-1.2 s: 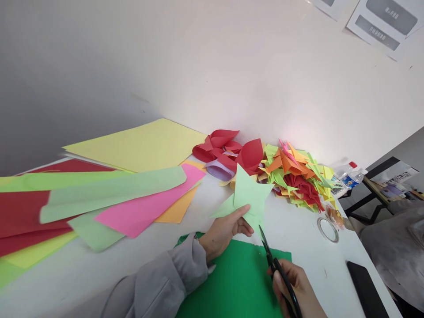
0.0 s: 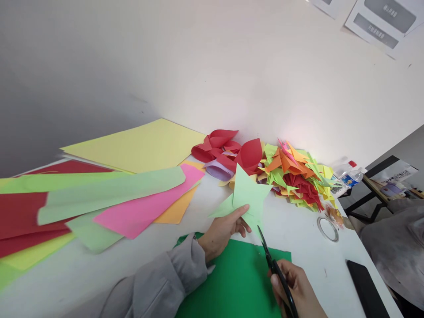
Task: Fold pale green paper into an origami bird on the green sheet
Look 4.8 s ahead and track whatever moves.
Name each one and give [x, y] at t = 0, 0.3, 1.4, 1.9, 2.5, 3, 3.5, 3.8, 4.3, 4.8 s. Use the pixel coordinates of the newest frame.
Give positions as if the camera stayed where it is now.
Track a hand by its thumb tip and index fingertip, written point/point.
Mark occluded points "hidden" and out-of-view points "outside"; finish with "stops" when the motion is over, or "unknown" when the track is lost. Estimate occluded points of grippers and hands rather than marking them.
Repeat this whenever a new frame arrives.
pale green folded origami paper: [248, 199] [248, 199] [249, 199] [252, 203] stops
left hand: [252, 205]/[247, 225] [252, 205]/[247, 225] [253, 207]/[249, 227] [255, 210]/[251, 235] [256, 212]/[253, 239] [256, 211]/[255, 233] [257, 211]/[253, 234] [256, 210]/[253, 231] [258, 212]/[253, 236] [257, 212]/[253, 235]
right hand: [269, 272]/[275, 286] [269, 274]/[278, 286] [268, 273]/[273, 285] [275, 267]/[267, 283] [277, 266]/[266, 279] [272, 265]/[268, 284] [270, 265]/[269, 283] [270, 264]/[268, 283] [269, 266]/[267, 284] [272, 265]/[264, 282]

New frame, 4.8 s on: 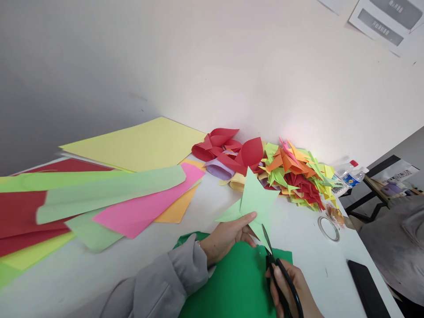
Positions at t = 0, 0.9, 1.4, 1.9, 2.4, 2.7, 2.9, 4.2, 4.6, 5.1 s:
pale green folded origami paper: [255, 204] [255, 204] [256, 204] [256, 205] [256, 206] [256, 206] [256, 205] [247, 198] [250, 201] [259, 215]
black scissors: [273, 261] [274, 261] [274, 262] [274, 263] [274, 263] [274, 263] [274, 263] hidden [324, 224] [326, 225]
left hand: [258, 212]/[254, 234] [258, 211]/[255, 234] [259, 211]/[255, 235] [259, 211]/[253, 235] [259, 212]/[253, 236] [259, 213]/[253, 236] [260, 213]/[254, 237] [254, 206]/[252, 215] [256, 209]/[250, 216] [264, 224]/[258, 235]
right hand: [273, 265]/[266, 281] [270, 267]/[272, 289] [270, 268]/[273, 289] [270, 270]/[275, 289] stops

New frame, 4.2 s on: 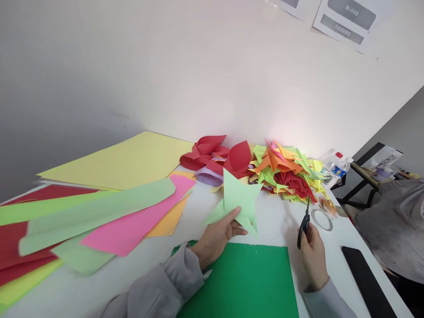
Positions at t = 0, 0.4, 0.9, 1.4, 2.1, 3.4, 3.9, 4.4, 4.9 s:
pale green folded origami paper: [237, 201] [240, 203] [250, 216] [259, 243] [263, 235] [258, 257] stops
black scissors: hidden [318, 216] [318, 217] [323, 226] stops
left hand: [245, 208]/[244, 216] [246, 210]/[242, 218] [254, 224]/[250, 235] unknown

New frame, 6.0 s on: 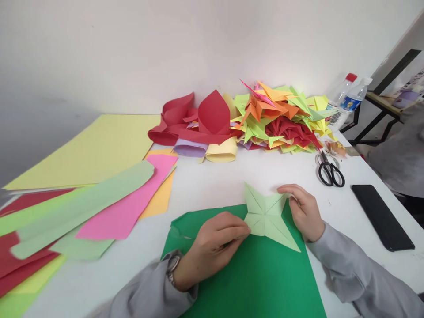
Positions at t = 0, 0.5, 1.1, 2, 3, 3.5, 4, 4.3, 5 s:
pale green folded origami paper: [264, 217] [264, 214] [256, 208] [269, 219] [255, 219] stops
left hand: [244, 232]/[254, 235] [242, 224]/[248, 226] [237, 217]/[237, 218] [255, 242]/[257, 247] [246, 237]/[248, 242] [250, 234]/[250, 241] [248, 225]/[245, 235] [248, 223]/[244, 235] [240, 235]/[242, 246]
right hand: [292, 200]/[278, 193] [292, 205]/[272, 199] [276, 208]/[271, 209] [279, 215]/[276, 219] [267, 240]/[259, 235] [266, 246]/[262, 244] [265, 247]/[263, 244] [265, 247]/[263, 244] [264, 249]/[258, 242]

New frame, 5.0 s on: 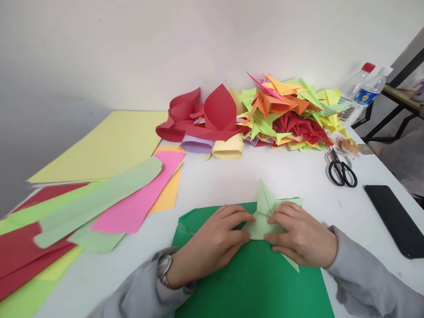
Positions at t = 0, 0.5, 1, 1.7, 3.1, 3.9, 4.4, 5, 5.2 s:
pale green folded origami paper: [264, 218] [264, 218] [265, 219] [266, 218] [267, 221] [265, 237] [270, 238] [272, 235] [269, 210]
left hand: [247, 234]/[249, 245] [252, 230]/[253, 238] [256, 219]/[254, 230] [254, 215]/[249, 227] [244, 209]/[251, 217] [260, 225]/[266, 214] [262, 222]/[266, 220] [267, 232]/[267, 243] [259, 216]/[262, 221]
right hand: [272, 249]/[265, 241] [272, 250]/[268, 243] [271, 250]/[269, 241] [271, 248]/[267, 239] [289, 233]/[265, 211] [273, 232]/[267, 255] [273, 229]/[266, 238] [283, 227]/[274, 227] [292, 205]/[282, 203]

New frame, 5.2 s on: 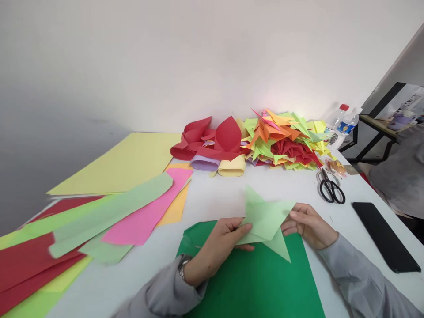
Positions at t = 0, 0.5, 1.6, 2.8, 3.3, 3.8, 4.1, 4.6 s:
pale green folded origami paper: [267, 222] [269, 228] [270, 221] [257, 213] [258, 219] [259, 222] stops
left hand: [259, 226]/[261, 233] [266, 238]/[267, 254] [257, 246]/[258, 237] [256, 222]/[261, 218] [241, 229]/[244, 227] [243, 246]/[244, 253] [241, 244]/[241, 252] [240, 240]/[241, 250]
right hand: [286, 216]/[278, 217] [279, 216]/[283, 223] [274, 216]/[272, 213] [275, 226]/[263, 220] [270, 236]/[263, 234] [268, 243]/[262, 238] [266, 251]/[263, 239] [264, 260]/[263, 239]

